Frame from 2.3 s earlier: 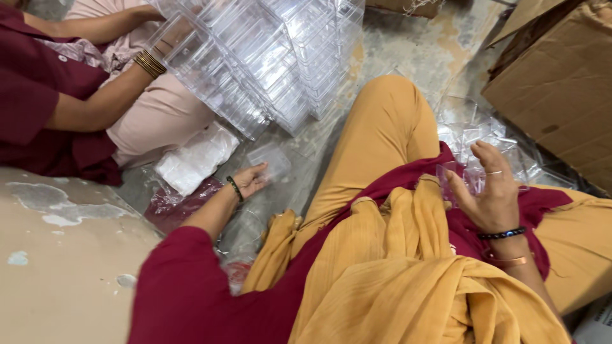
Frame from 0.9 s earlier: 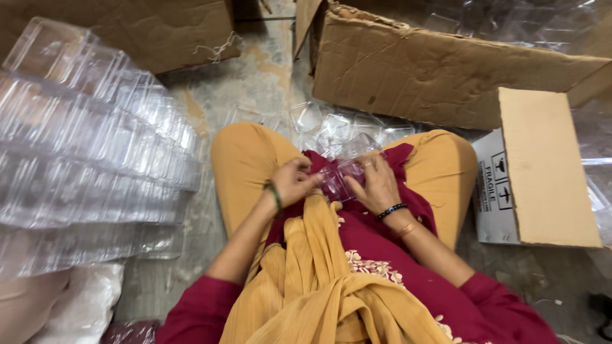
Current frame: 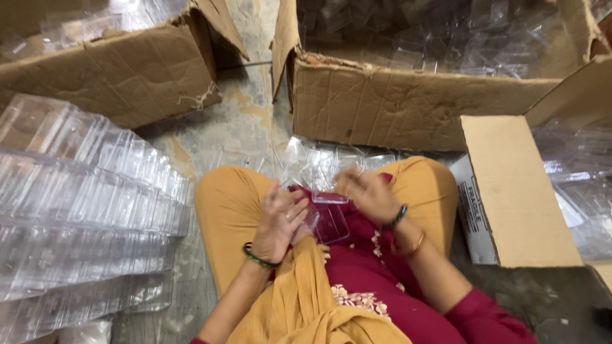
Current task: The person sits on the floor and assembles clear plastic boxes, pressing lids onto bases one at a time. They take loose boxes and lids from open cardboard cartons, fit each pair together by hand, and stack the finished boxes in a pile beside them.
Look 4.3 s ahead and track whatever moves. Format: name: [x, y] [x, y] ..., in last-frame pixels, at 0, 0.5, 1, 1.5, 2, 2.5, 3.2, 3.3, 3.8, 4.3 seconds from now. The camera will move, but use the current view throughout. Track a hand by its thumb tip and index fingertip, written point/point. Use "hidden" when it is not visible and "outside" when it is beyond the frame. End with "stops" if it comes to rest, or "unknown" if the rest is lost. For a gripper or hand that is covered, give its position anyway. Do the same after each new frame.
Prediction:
clear plastic box half: [298, 216] [266, 208] [264, 185] [285, 184] [285, 183] [289, 195] [285, 212] stops
clear plastic box half: hidden hidden hidden [357, 162] [352, 153] [312, 188] [307, 212] [308, 211] [295, 213] [298, 214]
clear plastic box half: hidden hidden [325, 207] [298, 231] stops
left hand: [279, 205]/[280, 183] [240, 196]/[254, 184] [244, 178]/[256, 167] [265, 171]/[281, 160] [269, 172]/[280, 158] [293, 201]/[286, 170] [300, 231]/[285, 188] [303, 233]/[289, 189] [274, 190]/[288, 182] [305, 239]/[283, 174]
right hand: [344, 183]/[342, 178] [349, 181]/[352, 166] [347, 212]/[350, 197] [345, 176]/[350, 153] [351, 165]/[355, 146] [313, 197]/[318, 169] [307, 239]/[310, 193] [308, 239]/[312, 193] [308, 247]/[298, 195] [313, 243]/[309, 200]

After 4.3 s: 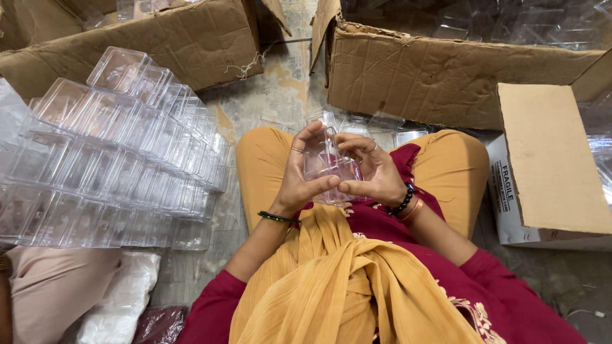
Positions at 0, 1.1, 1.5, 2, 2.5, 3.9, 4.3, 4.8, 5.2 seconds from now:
clear plastic box half: [321, 161] [315, 157] [313, 162] [255, 220] [200, 241] hidden hidden hidden hidden
clear plastic box half: [331, 161] [321, 159] [318, 165] [258, 221] [202, 241] hidden hidden hidden hidden
clear plastic box half: [328, 187] [328, 187] [328, 187] [328, 187] [328, 187] [304, 168] [246, 172] [306, 172] [316, 160]
clear plastic box half: hidden hidden hidden hidden hidden hidden hidden [387, 134] [340, 134]
clear plastic box half: [345, 178] [345, 178] [345, 178] [345, 178] [345, 178] [340, 169] [379, 158] [366, 167] [366, 167]
left hand: [336, 181]/[319, 125] [290, 132]/[300, 130] [289, 134]/[301, 137] [245, 226]/[254, 227] [189, 233]/[203, 239] [320, 179]/[285, 142] [268, 177]/[249, 145] [277, 154]/[299, 148] [296, 135]/[325, 128]
right hand: [342, 189]/[342, 148] [325, 178]/[331, 139] [327, 187]/[331, 153] [332, 192]/[326, 163] [352, 175]/[350, 153] [347, 175]/[355, 181] [388, 168]/[389, 173] [381, 125]/[383, 118] [338, 167]/[348, 150]

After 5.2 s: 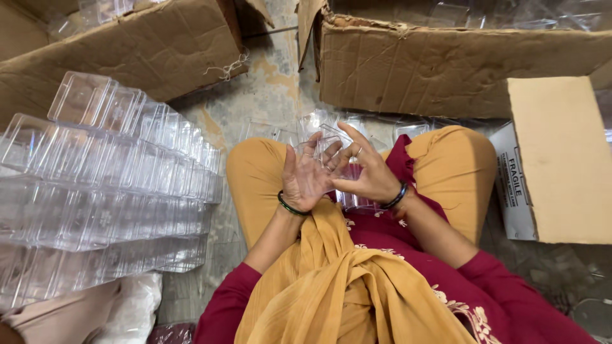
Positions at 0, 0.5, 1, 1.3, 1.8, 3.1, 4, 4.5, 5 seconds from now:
clear plastic box half: [311, 172] [307, 167] [316, 172] [317, 170] [311, 172] [241, 231] hidden hidden hidden
clear plastic box half: [334, 145] [329, 160] [336, 175] [326, 171] [321, 173] [244, 231] hidden hidden hidden
clear plastic box half: [358, 191] hidden hidden hidden hidden hidden [349, 193] [349, 187] [285, 183]
left hand: [287, 149]/[317, 138] [291, 171]/[304, 132] [327, 194]/[314, 150] [301, 161]/[307, 139] [328, 195]/[297, 139] [233, 244]/[242, 236] [216, 252]/[204, 254] [352, 204]/[326, 152] [265, 181]/[282, 156]
right hand: [334, 180]/[344, 162] [329, 186]/[337, 145] [337, 202]/[339, 159] [329, 207]/[323, 158] [337, 198]/[329, 159] [319, 206]/[307, 181] [349, 213]/[347, 192] [374, 180]/[372, 177] [355, 120]/[364, 122]

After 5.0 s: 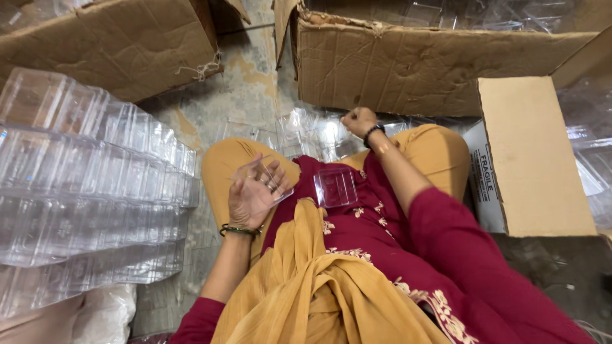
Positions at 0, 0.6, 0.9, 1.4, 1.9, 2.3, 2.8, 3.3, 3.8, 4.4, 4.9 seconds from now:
clear plastic box half: [265, 184] [272, 189] [270, 187] [297, 172] [299, 168] [303, 169] [302, 188] [296, 180] [287, 169] [279, 214] [139, 261]
clear plastic box half: hidden [338, 131] [330, 128] [323, 159] [320, 168] [320, 169] [314, 185] [307, 178] [293, 170] [284, 213] [142, 262]
left hand: [244, 183]/[262, 156] [245, 177]/[272, 155] [242, 177]/[269, 153] [279, 165]/[297, 131] [297, 185]/[300, 134] [309, 197]/[302, 143] [292, 169]/[301, 143] [321, 213]/[289, 144] [274, 159]/[270, 139] [275, 231]/[249, 187] [163, 255]/[118, 270]
right hand: [336, 118]/[344, 120] [325, 134]/[346, 123] [333, 119]/[340, 117] [325, 161]/[330, 134] [321, 196]/[324, 144] [321, 200]/[324, 150] [323, 215]/[311, 167] [322, 211]/[316, 164] [311, 183]/[302, 152] [314, 216]/[292, 188] [327, 171]/[325, 152]

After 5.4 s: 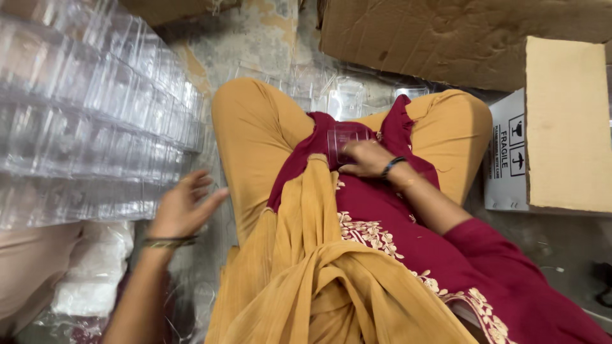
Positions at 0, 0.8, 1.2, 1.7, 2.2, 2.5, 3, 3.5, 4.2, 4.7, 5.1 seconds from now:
clear plastic box half: [345, 147] [251, 97] [281, 101] [289, 92] [317, 95] [315, 101] [313, 108] [318, 111] [302, 113] [121, 217] [115, 220]
clear plastic box half: hidden hidden [356, 87] [354, 63] [341, 88] [337, 98] [325, 107] [332, 111] [305, 114] [123, 218] [117, 221]
left hand: [223, 193]/[201, 172] [217, 81]/[242, 69] [250, 82]/[277, 75] [254, 79]/[280, 75] [293, 81]/[308, 61] [299, 97]/[306, 60] [308, 91]/[311, 78] [329, 138]/[307, 75] [317, 113]/[292, 78] [159, 203]/[104, 214] [152, 214]/[80, 216]
right hand: [341, 167]/[342, 150] [355, 109]/[347, 81] [344, 101]/[342, 87] [358, 72]/[359, 67] [331, 107]/[343, 67] [331, 120]/[340, 74] [332, 144]/[332, 87] [338, 143]/[335, 92] [333, 136]/[325, 102] [319, 140]/[309, 107] [364, 102]/[370, 89]

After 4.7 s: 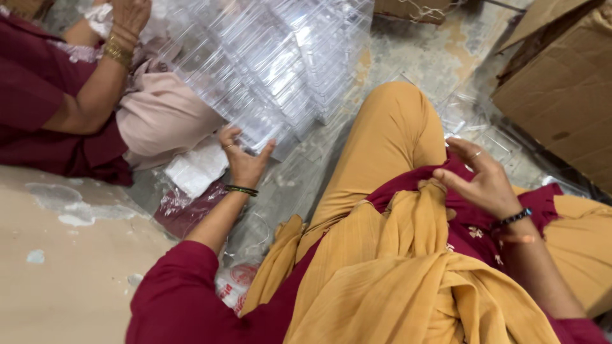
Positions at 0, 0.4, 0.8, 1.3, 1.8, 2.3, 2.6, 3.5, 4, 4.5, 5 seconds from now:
clear plastic box half: hidden hidden [451, 120] [436, 137] [436, 120] [441, 117] [456, 135] [444, 143] [440, 143] [443, 145] [434, 139]
clear plastic box half: hidden hidden hidden hidden [441, 144] [493, 133] [472, 148] [463, 151] [456, 149] [455, 154] [441, 144]
left hand: [277, 143]/[241, 127] [264, 148]/[222, 119] [379, 174]/[375, 145] [449, 131]/[439, 94] [427, 102]/[436, 93] [427, 93]/[447, 93] [443, 110]/[467, 102] [460, 156]/[476, 103] [450, 138]/[459, 106] [442, 167]/[455, 102] [436, 130]/[442, 97]
right hand: [440, 174]/[450, 142] [498, 168]/[512, 160] [432, 138]/[443, 112] [503, 148]/[515, 138] [431, 145]/[441, 129] [506, 139]/[525, 126] [460, 152]/[484, 135] [450, 168]/[486, 131] [449, 159]/[478, 123] [447, 186]/[472, 140] [449, 170]/[460, 133]

